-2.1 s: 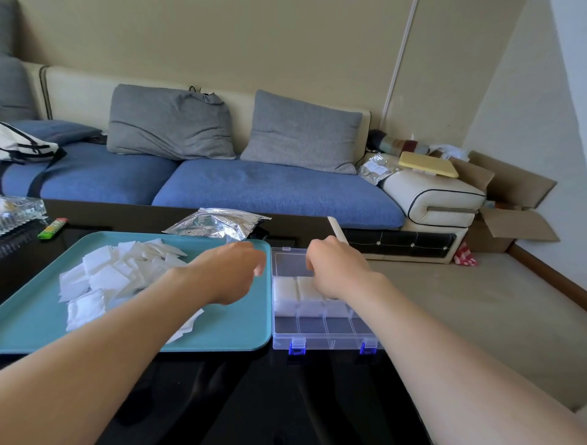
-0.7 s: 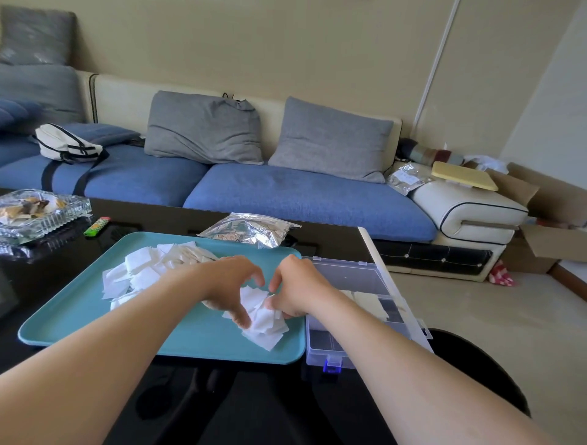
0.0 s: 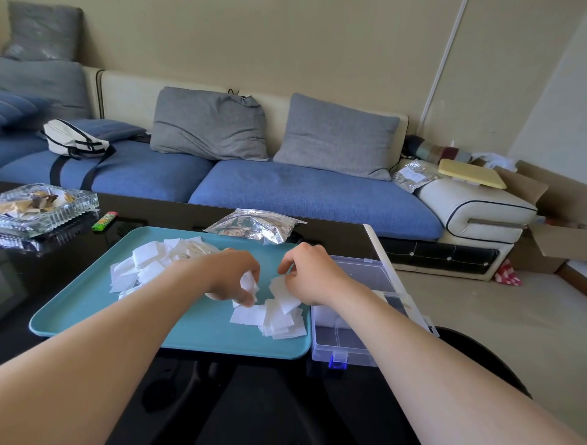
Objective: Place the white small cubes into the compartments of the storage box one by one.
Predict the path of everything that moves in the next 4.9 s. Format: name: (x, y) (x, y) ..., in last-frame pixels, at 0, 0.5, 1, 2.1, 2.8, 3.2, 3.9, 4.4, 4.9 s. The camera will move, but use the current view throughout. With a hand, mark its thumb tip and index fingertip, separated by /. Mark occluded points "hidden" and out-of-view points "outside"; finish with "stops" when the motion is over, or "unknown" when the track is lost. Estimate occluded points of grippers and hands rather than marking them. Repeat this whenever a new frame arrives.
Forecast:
stack of white square pads: (248, 284) (250, 260) (269, 258) (269, 253) (275, 251) (272, 260) (276, 254) (273, 255) (278, 253)
left hand: (255, 303)/(254, 285) (262, 275)/(259, 261) (253, 278)/(274, 249) (264, 272)/(277, 245) (262, 264)/(274, 243) (261, 269)/(274, 251) (265, 273)/(272, 248) (267, 277)/(278, 254) (263, 243)/(276, 244)
right hand: (294, 272)/(280, 272) (294, 265)/(279, 271) (293, 245)/(283, 249) (277, 261)/(281, 255) (300, 251)/(294, 255) (289, 247)/(278, 244) (305, 259)/(306, 265) (287, 260)/(276, 249) (293, 263)/(288, 265)

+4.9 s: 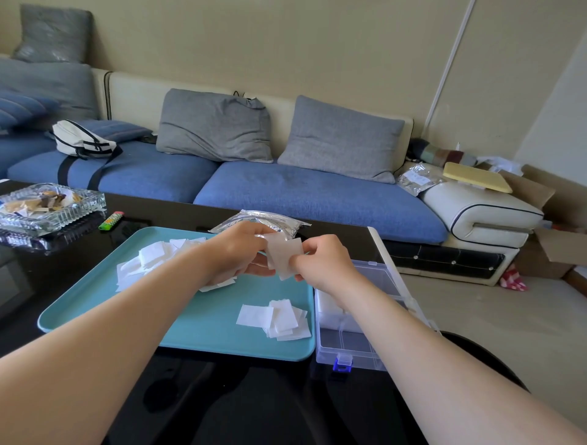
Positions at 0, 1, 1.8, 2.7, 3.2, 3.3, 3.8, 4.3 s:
stack of white square pads: (283, 254) (277, 244) (273, 244) (276, 243) (277, 242) (279, 244) (288, 247) (293, 245)
left hand: (268, 244)/(281, 246) (280, 248)/(287, 250) (288, 259)/(291, 259) (296, 257)/(294, 262) (298, 256)/(298, 269) (296, 257)/(297, 272) (299, 247)/(300, 268) (299, 226)/(313, 255)
right hand: (298, 265)/(293, 267) (268, 260)/(281, 245) (257, 271)/(269, 240) (263, 271)/(263, 229) (268, 267)/(270, 216) (269, 267)/(270, 217) (309, 237)/(292, 237) (311, 236)/(294, 228)

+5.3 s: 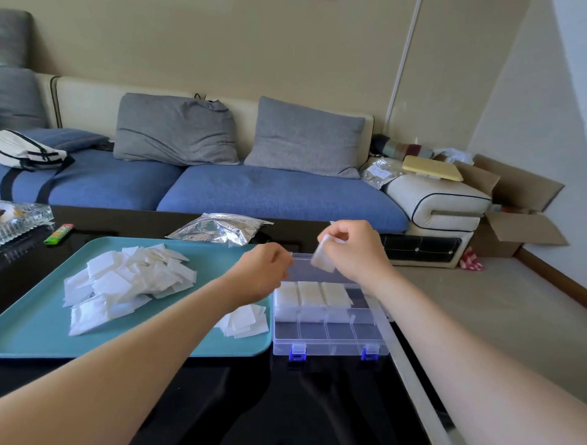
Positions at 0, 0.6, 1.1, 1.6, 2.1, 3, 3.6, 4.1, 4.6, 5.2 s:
stack of white square pads: (324, 254) (348, 296) (355, 305) hidden hidden hidden hidden hidden hidden hidden
stack of white square pads: (243, 321) (243, 321) (243, 321) (243, 321) (228, 317) (224, 275) (237, 253) (228, 247) (208, 238) (196, 236)
left hand: (286, 252)/(291, 264) (319, 306)/(341, 289) (315, 306)/(337, 293) (263, 269)/(282, 270) (208, 324)/(220, 300) (213, 262)/(231, 268) (225, 251)/(248, 255) (234, 230)/(257, 257) (214, 249)/(227, 255) (206, 220)/(220, 244)
right hand: (329, 240)/(318, 242) (360, 291)/(349, 295) (359, 292)/(354, 284) (341, 272)/(334, 264) (246, 306)/(252, 302) (237, 264)/(238, 263) (251, 243)/(252, 243) (243, 234)/(243, 228) (233, 296)/(248, 298) (221, 304)/(222, 291)

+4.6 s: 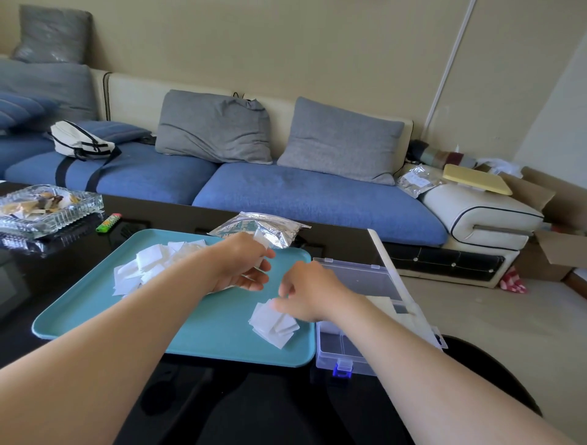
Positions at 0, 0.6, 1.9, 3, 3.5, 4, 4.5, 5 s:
stack of white square pads: (260, 241) (246, 237) (282, 252) hidden hidden (280, 248) (289, 246) (279, 248)
left hand: (260, 251)/(272, 259) (254, 221)/(265, 247) (282, 222)/(301, 254) (264, 224)/(263, 265) (262, 225)/(271, 254) (274, 219)/(296, 249) (296, 218)/(306, 249) (299, 260)/(298, 265)
right hand: (276, 301)/(290, 305) (265, 309)/(266, 296) (264, 267)/(277, 253) (273, 314)/(295, 298) (266, 298)/(281, 282) (285, 241)/(282, 234) (271, 261)/(279, 241) (269, 270)/(275, 248)

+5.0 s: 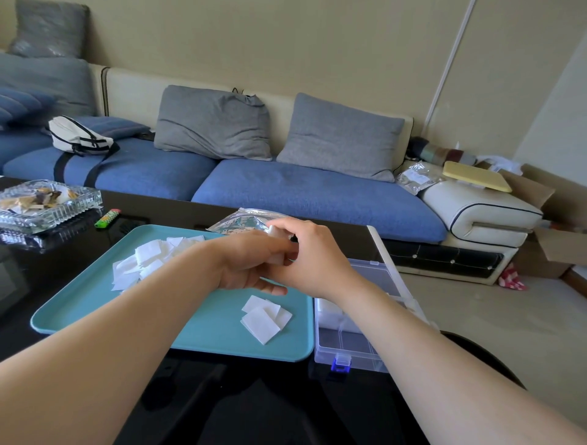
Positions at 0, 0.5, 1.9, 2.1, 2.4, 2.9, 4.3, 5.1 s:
stack of white square pads: (277, 240) (265, 249) (276, 242) (279, 235) (278, 236) (272, 238) (258, 256) (260, 248)
white square pad: (260, 326) (260, 326) (260, 326) (260, 326) (260, 326) (260, 326) (270, 321) (275, 297)
left hand: (298, 255)/(297, 260) (287, 241)/(285, 258) (270, 234)/(286, 235) (270, 226)/(286, 230) (277, 222)/(291, 228) (262, 217)/(279, 228) (261, 239)/(278, 240) (264, 232)/(278, 235)
right hand: (268, 265)/(274, 243) (260, 275)/(272, 246) (279, 243)/(284, 236) (278, 239)/(284, 236) (275, 240)/(287, 238) (284, 238)/(292, 234) (267, 324)/(279, 299) (275, 292)/(270, 296)

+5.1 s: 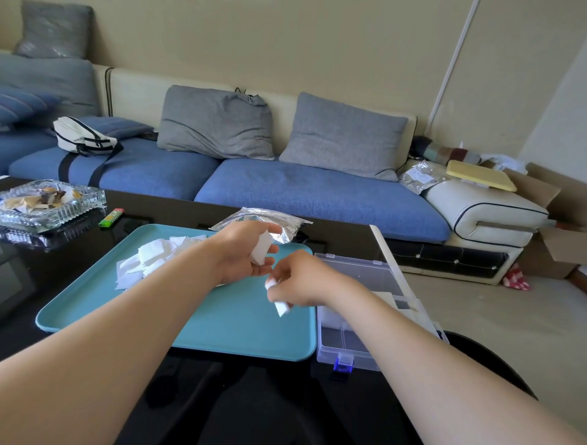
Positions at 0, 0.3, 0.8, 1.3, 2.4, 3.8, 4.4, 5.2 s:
stack of white square pads: (262, 248) (268, 248) (278, 244) (279, 248) (282, 247) (408, 309) (411, 321) hidden
white square pad: (277, 296) (292, 260) (298, 244) hidden hidden hidden hidden hidden
left hand: (266, 231)/(281, 235) (270, 232)/(289, 236) (270, 253)/(304, 235) (277, 247)/(308, 240) (284, 252)/(305, 249) (350, 320)/(380, 303) (351, 321)/(386, 301) (268, 273)/(268, 270)
right hand: (277, 291)/(272, 295) (273, 246)/(281, 241) (287, 225)/(293, 230) (289, 236)/(284, 231) (281, 244)/(276, 227) (405, 296)/(404, 289) (414, 309)/(402, 301) (346, 266)/(335, 254)

